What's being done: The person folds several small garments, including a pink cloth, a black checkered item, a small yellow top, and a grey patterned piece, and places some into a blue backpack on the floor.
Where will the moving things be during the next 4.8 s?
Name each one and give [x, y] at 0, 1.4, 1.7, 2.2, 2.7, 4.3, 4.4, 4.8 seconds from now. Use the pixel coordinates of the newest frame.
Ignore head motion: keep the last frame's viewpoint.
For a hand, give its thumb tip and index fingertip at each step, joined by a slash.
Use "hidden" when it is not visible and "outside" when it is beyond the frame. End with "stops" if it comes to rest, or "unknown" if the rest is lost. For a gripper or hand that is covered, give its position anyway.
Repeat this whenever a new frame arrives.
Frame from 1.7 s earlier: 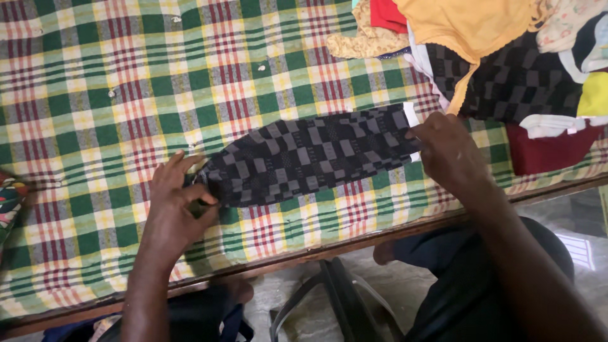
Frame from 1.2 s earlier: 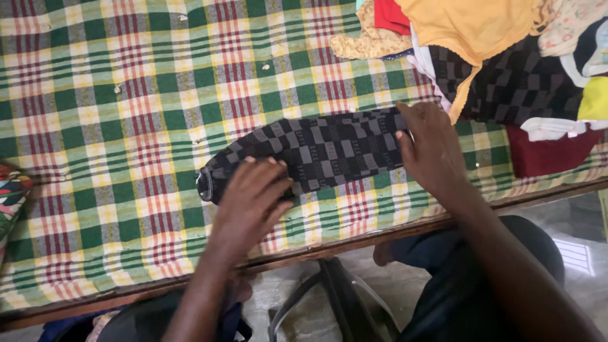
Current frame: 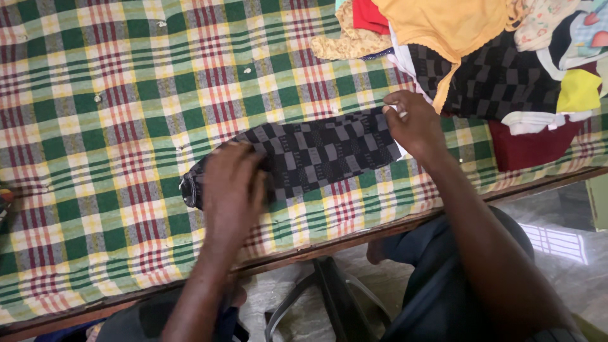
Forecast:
black checkered baby pants with white cuffs: [295, 156] [289, 155] [287, 156] [290, 155] [284, 155] [299, 184] stops
left hand: [267, 177]/[260, 160] [284, 203]/[280, 183] [277, 196]/[275, 190] [287, 191]/[282, 163] [286, 181]/[260, 142] [272, 196]/[231, 166] [283, 200]/[248, 167] [330, 185]/[305, 144]
right hand: [386, 110]/[388, 100] [358, 126]/[358, 98] [345, 140]/[345, 106] [334, 143]/[336, 105] [299, 177]/[292, 138] unknown

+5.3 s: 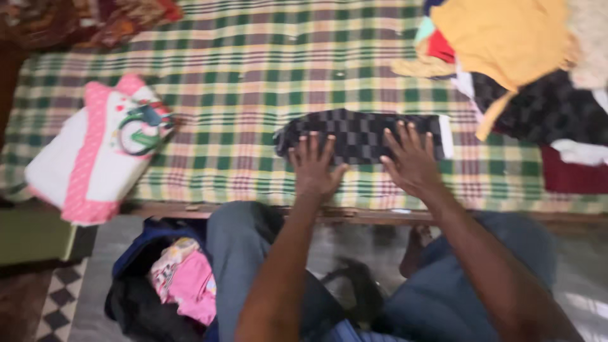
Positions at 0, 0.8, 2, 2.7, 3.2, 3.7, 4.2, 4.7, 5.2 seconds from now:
black checkered baby pants with white cuffs: [359, 137] [374, 138] [360, 125] [362, 122] [360, 120] [342, 114] stops
left hand: [345, 167]/[330, 137] [339, 164]/[323, 136] [290, 127]/[279, 121] [328, 128]/[315, 104] [375, 158]/[372, 126] [360, 131]/[364, 122] [368, 144]/[375, 134] [372, 149]/[374, 134] [371, 148]/[372, 136]
right hand: [385, 160]/[391, 130] [413, 146]/[422, 120] [413, 140]/[428, 113] [443, 128]/[457, 124] [440, 129]/[446, 130] [391, 125]/[399, 114] [385, 127]/[380, 121] [377, 142]/[369, 121] [374, 142]/[372, 120]

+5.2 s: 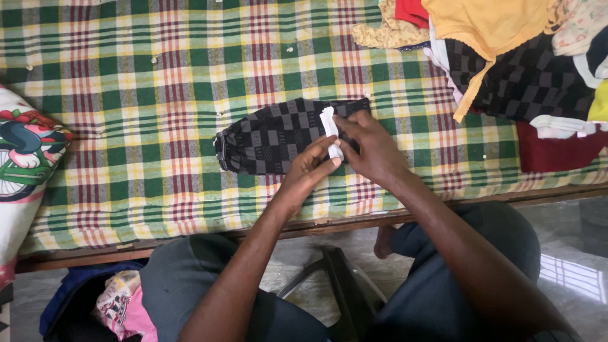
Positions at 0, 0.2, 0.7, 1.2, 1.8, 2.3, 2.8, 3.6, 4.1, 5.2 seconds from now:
black checkered baby pants with white cuffs: [295, 134] [295, 134] [293, 131] [291, 131] [290, 134] [292, 138] [285, 135] [250, 128] [249, 124] [192, 193]
left hand: [338, 159]/[336, 138] [335, 157]/[332, 136] [314, 154]/[313, 135] [311, 157]/[307, 139] [302, 156]/[304, 143] [349, 179]/[335, 134] [353, 171]/[317, 119] [242, 157]/[208, 140] [228, 137]/[225, 132] [155, 178]/[156, 157]
right hand: [340, 147]/[334, 119] [344, 134]/[344, 107] [334, 149]/[333, 114] [331, 152]/[328, 117] [332, 140]/[335, 102] [355, 127]/[357, 125] [338, 127]/[342, 104] [259, 138]/[256, 107] [242, 171]/[231, 122] [189, 188]/[189, 169]

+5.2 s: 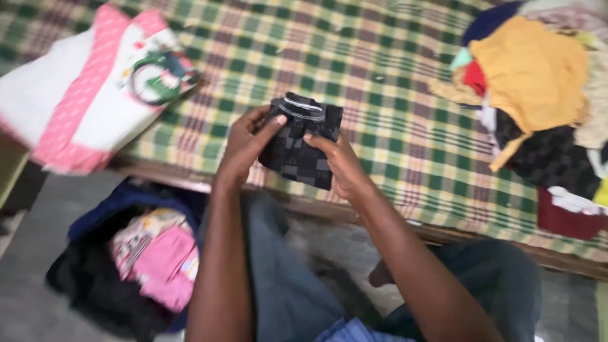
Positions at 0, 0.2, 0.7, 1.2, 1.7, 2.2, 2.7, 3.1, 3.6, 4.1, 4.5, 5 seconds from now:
black checkered baby pants with white cuffs: [300, 143] [208, 179] [140, 273] [163, 274] [191, 289] [176, 288] hidden hidden hidden hidden hidden hidden
small yellow strappy top: [532, 76] [532, 76] [532, 76] [532, 76] [532, 76] [532, 76] [532, 76] [532, 76] outside outside [556, 200] [486, 230]
left hand: [283, 120]/[282, 109] [180, 165]/[174, 151] [121, 277]/[114, 273] [151, 279]/[146, 280] [177, 288]/[174, 282] [182, 283]/[171, 276] unknown
right hand: [307, 136]/[307, 125] [209, 174]/[209, 163] [142, 277]/[135, 263] [174, 286]/[165, 257] [210, 290]/[214, 286] [186, 301]/[190, 293] [237, 245]/[223, 227] [489, 223]/[504, 205] [504, 191]/[515, 183] [470, 220]/[472, 205] [398, 296]/[393, 276] outside

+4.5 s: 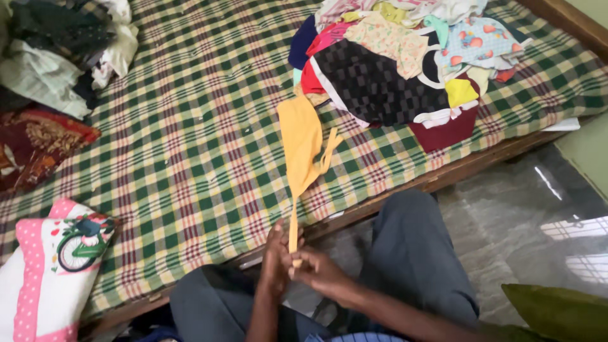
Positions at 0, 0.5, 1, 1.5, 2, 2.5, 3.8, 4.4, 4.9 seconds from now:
small yellow strappy top: [301, 143] [298, 182] [297, 187] [302, 265] [284, 243] [283, 237] [270, 183] [269, 191] [281, 203]
left hand: [278, 229]/[283, 221] [278, 226]/[275, 213] [263, 225]/[256, 204] [264, 252]/[269, 242] [218, 255]/[220, 237] [190, 225]/[193, 213] [239, 234]/[236, 227] [211, 225]/[207, 220] [205, 174]/[199, 167]
right hand: [292, 270]/[287, 259] [290, 329]/[282, 326] [300, 266]/[290, 242] [262, 239]/[252, 233] [281, 258]/[290, 239] [297, 199]/[295, 184] [314, 214]/[306, 203] [311, 192]/[308, 184] [299, 139]/[300, 132]

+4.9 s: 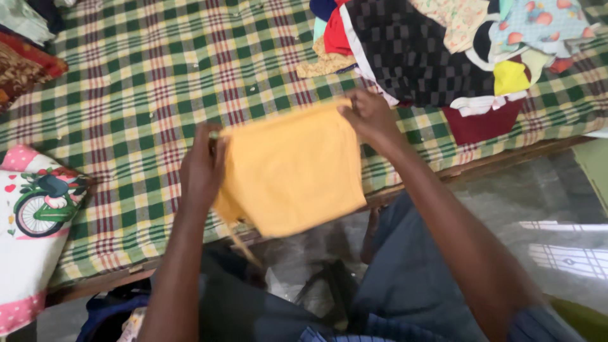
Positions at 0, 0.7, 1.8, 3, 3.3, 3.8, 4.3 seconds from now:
small yellow strappy top: [293, 171] [290, 161] [290, 151] [285, 144] [284, 145] [287, 151] [286, 158]
left hand: [224, 144]/[216, 134] [235, 209]/[217, 187] [269, 193]/[265, 186] [246, 154]/[234, 134] [243, 152]/[238, 140] [253, 136]/[246, 122] [242, 143]/[246, 135]
right hand: [343, 110]/[345, 102] [351, 191]/[340, 180] [347, 168]/[348, 162] [313, 170]/[307, 140] [312, 169]/[307, 143] [325, 118]/[324, 96] [335, 123]/[332, 120]

